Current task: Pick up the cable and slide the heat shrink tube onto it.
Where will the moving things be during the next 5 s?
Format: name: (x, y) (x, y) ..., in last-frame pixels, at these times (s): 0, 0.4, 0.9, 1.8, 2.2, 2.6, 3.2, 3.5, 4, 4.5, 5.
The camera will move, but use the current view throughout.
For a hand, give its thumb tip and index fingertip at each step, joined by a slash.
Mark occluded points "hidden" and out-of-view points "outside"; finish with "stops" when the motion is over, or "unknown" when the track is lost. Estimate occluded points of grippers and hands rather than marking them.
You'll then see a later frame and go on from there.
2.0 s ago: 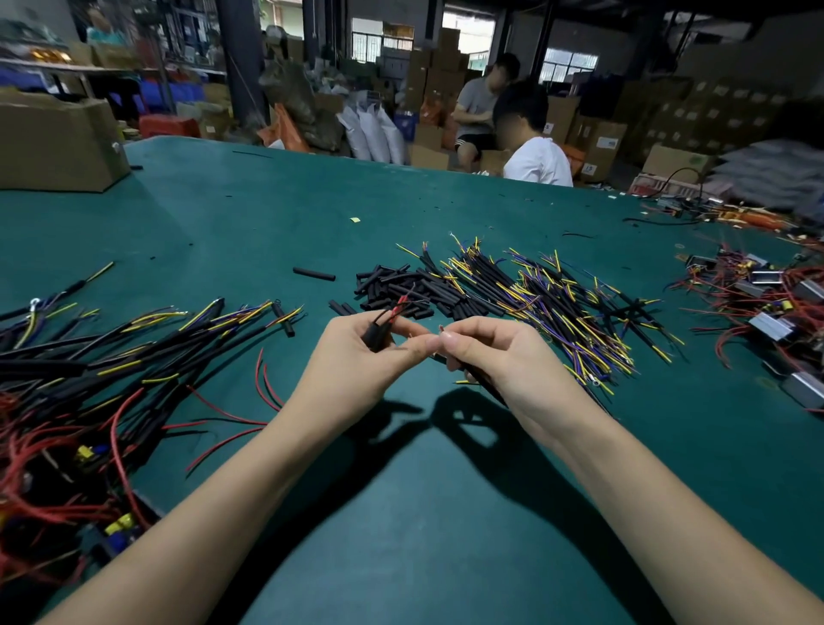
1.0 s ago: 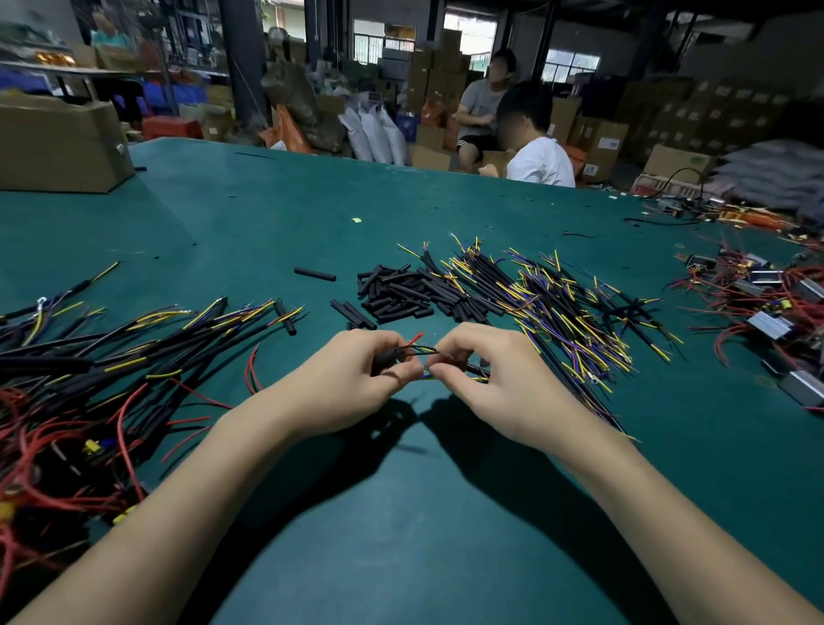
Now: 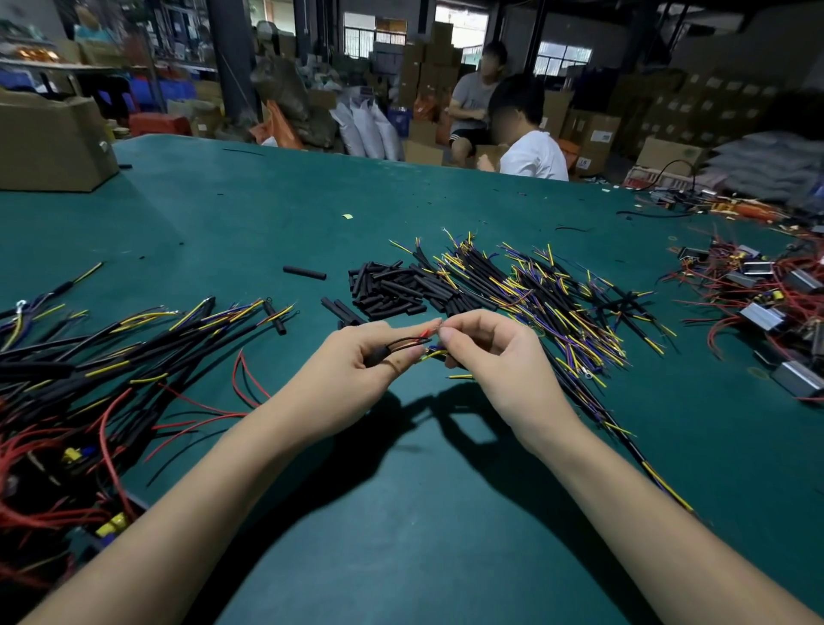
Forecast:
black cable with yellow and purple wires: (461, 358) (461, 362) (462, 363) (456, 371) (468, 374) (457, 376) (478, 370) (462, 366) (455, 390) (459, 383) (463, 367)
small module with red and black wires: (322, 410) (321, 410) (322, 411) (315, 414) (309, 418) (305, 425) (301, 441) (306, 436) (307, 454) (316, 455) (319, 451)
left hand: (421, 345)/(446, 311) (419, 345)/(441, 312) (420, 345)/(444, 315) (423, 349)/(406, 379) (420, 358)/(425, 355) (408, 366)/(407, 372) (416, 343)/(416, 364) (417, 341)/(417, 355) (413, 382)/(396, 405) (423, 361)/(413, 392) (420, 348)/(421, 363)
right hand: (439, 331)/(435, 333) (438, 332)/(434, 327) (440, 329)/(434, 321) (427, 352)/(423, 358) (428, 357)/(427, 359) (430, 363)/(428, 364) (424, 352)/(421, 355) (430, 345)/(428, 351) (431, 364)/(435, 379) (430, 373)/(426, 375) (429, 355)/(428, 354)

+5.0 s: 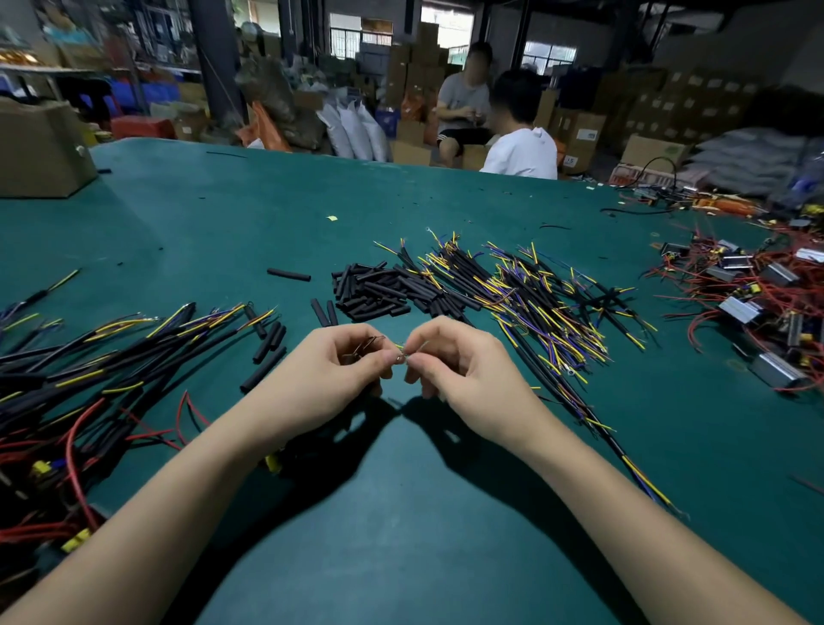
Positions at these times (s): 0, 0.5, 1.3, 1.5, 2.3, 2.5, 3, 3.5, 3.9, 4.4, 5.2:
black cable with yellow and purple wires: (444, 367) (447, 359) (456, 366) (453, 368) (455, 369) (454, 362) (462, 361) (502, 407) (506, 410) (469, 369) (449, 362)
small module with red and black wires: (299, 456) (295, 451) (292, 446) (287, 441) (288, 435) (289, 433) (294, 429) (297, 430) (296, 433) (288, 432) (287, 429)
black heat shrink tube: hidden hidden (366, 376) (384, 361) (393, 368) (398, 359) (404, 359) (420, 358) (403, 359) (407, 365) (396, 375)
left hand: (400, 350)/(402, 364) (400, 348)/(396, 369) (371, 392)/(357, 404) (388, 374)/(377, 375) (392, 375)/(401, 370) (398, 369)/(401, 364) (402, 368)/(412, 356) (407, 365)/(408, 357) (425, 373)/(418, 359) (402, 347)/(411, 354) (402, 332)/(399, 335)
right hand: (410, 357)/(409, 356) (404, 360)/(402, 358) (410, 358)/(413, 363) (407, 360)/(408, 366) (409, 371)/(409, 378) (411, 365)/(406, 364) (426, 363)/(420, 364) (437, 370)/(434, 335) (424, 361)/(419, 358) (418, 354)/(411, 359) (422, 335)/(419, 348)

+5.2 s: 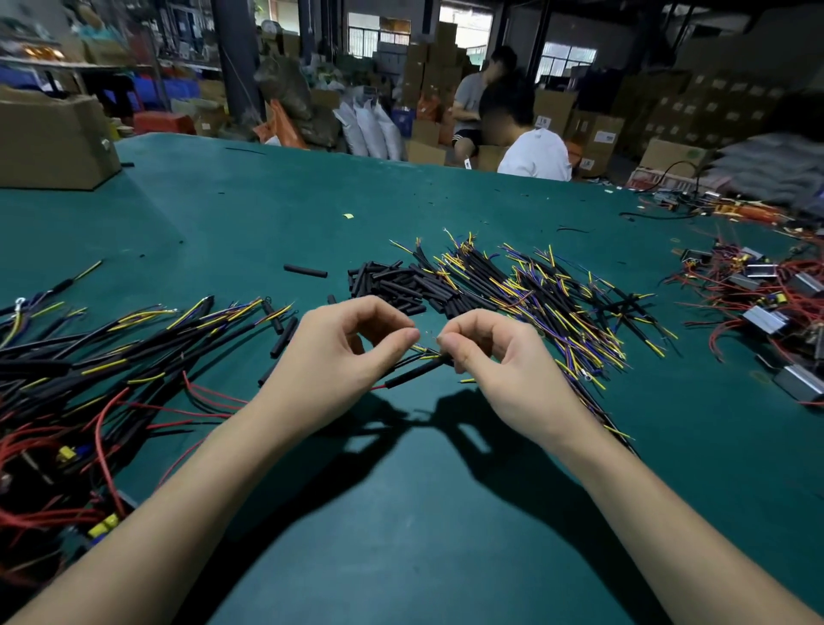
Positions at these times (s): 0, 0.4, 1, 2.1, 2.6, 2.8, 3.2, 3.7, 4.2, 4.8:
black cable with yellow and purple wires: (466, 362) (467, 361) (479, 353) (475, 371) (447, 382) (476, 371) (465, 372) (477, 374) (470, 375) (470, 381)
black heat shrink tube: (412, 374) (413, 372) (415, 370) (410, 386) (391, 400) (403, 388) (408, 387) (419, 399) (416, 389) (412, 393)
left hand: (420, 330)/(416, 333) (422, 347)/(415, 365) (425, 341)/(435, 342) (420, 353)/(422, 352) (417, 360)/(407, 383) (418, 350)/(417, 362) (423, 347)/(416, 365) (430, 370)/(418, 373) (422, 346)/(419, 370) (426, 352)/(416, 365)
right hand: (440, 334)/(436, 347) (440, 337)/(437, 348) (433, 335)/(430, 344) (432, 346)/(432, 354) (420, 366)/(422, 372) (421, 354)/(424, 362) (435, 343)/(446, 359) (430, 370)/(425, 379) (431, 358)/(429, 366) (425, 363)/(426, 372)

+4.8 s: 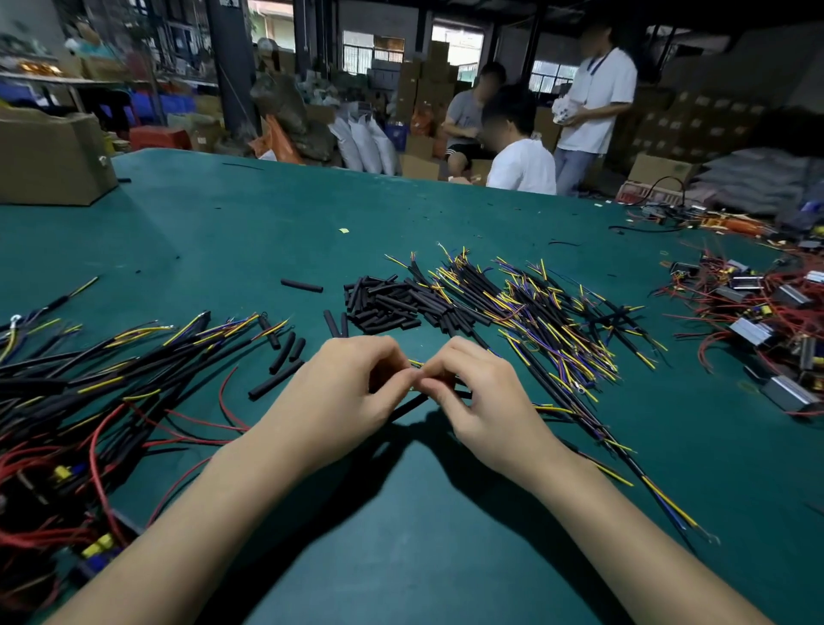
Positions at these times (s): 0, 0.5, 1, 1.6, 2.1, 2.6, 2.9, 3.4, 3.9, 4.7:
black cable with yellow and purple wires: (463, 394) (533, 426) (545, 434) (545, 438) (553, 442) (551, 440) (551, 438) (551, 440) (555, 441) (482, 378)
black heat shrink tube: (407, 407) (389, 414) (392, 416) (409, 403) (395, 409) (394, 410) (398, 407) (395, 400) (395, 402) (402, 391)
black heat shrink tube: hidden (333, 415) hidden hidden (362, 406) (362, 406) (372, 397) (389, 381) (400, 385) (389, 372)
left hand: (420, 367)/(411, 379) (406, 382)/(372, 409) (401, 384)/(400, 385) (413, 377)/(416, 382) (350, 305)/(323, 331) (369, 331)/(353, 353) (384, 405)/(371, 398) (394, 380)/(399, 384) (403, 385)/(411, 385) (411, 369)/(414, 376)
right hand: (420, 377)/(420, 386) (417, 385)/(416, 394) (414, 386)/(417, 395) (417, 383)/(422, 389) (421, 380)/(424, 385) (421, 380)/(424, 387) (422, 379)/(424, 389) (419, 382)/(420, 388) (420, 381)/(418, 387) (440, 375)/(443, 382)

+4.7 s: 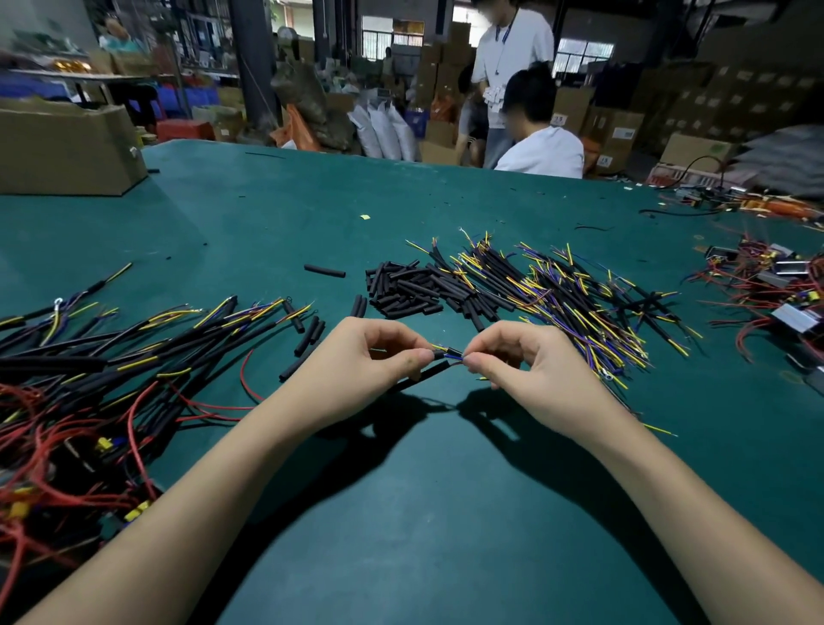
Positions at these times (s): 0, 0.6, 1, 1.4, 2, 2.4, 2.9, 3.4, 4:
black cable with yellow and purple wires: (507, 361) (515, 364) (513, 360) (515, 356) (518, 355) (512, 361) (500, 371) (514, 360) (553, 293)
small module with red and black wires: (322, 412) (323, 412) (322, 412) (322, 408) (316, 398) (303, 396) (308, 402) (300, 397) (368, 368)
black heat shrink tube: (425, 374) (448, 365) (444, 359) (449, 354) (442, 362) (430, 366) (429, 372) (431, 362) (478, 292)
black heat shrink tube: (412, 354) (416, 357) (404, 358) (407, 354) (418, 353) (420, 359) (419, 364) (427, 349) (471, 289)
left hand: (434, 351)/(437, 359) (443, 367)/(434, 361) (439, 358)/(437, 358) (443, 355)/(436, 343) (450, 376)/(433, 384) (450, 375)/(412, 357) (439, 378)/(406, 342) (408, 361)/(387, 382) (508, 357)/(484, 354)
right hand: (464, 358)/(467, 365) (471, 365)/(467, 362) (468, 358)/(464, 366) (470, 351)/(464, 358) (469, 351)/(465, 359) (469, 361)/(461, 363) (461, 362)/(452, 368) (479, 349)/(469, 354) (519, 285)/(511, 277)

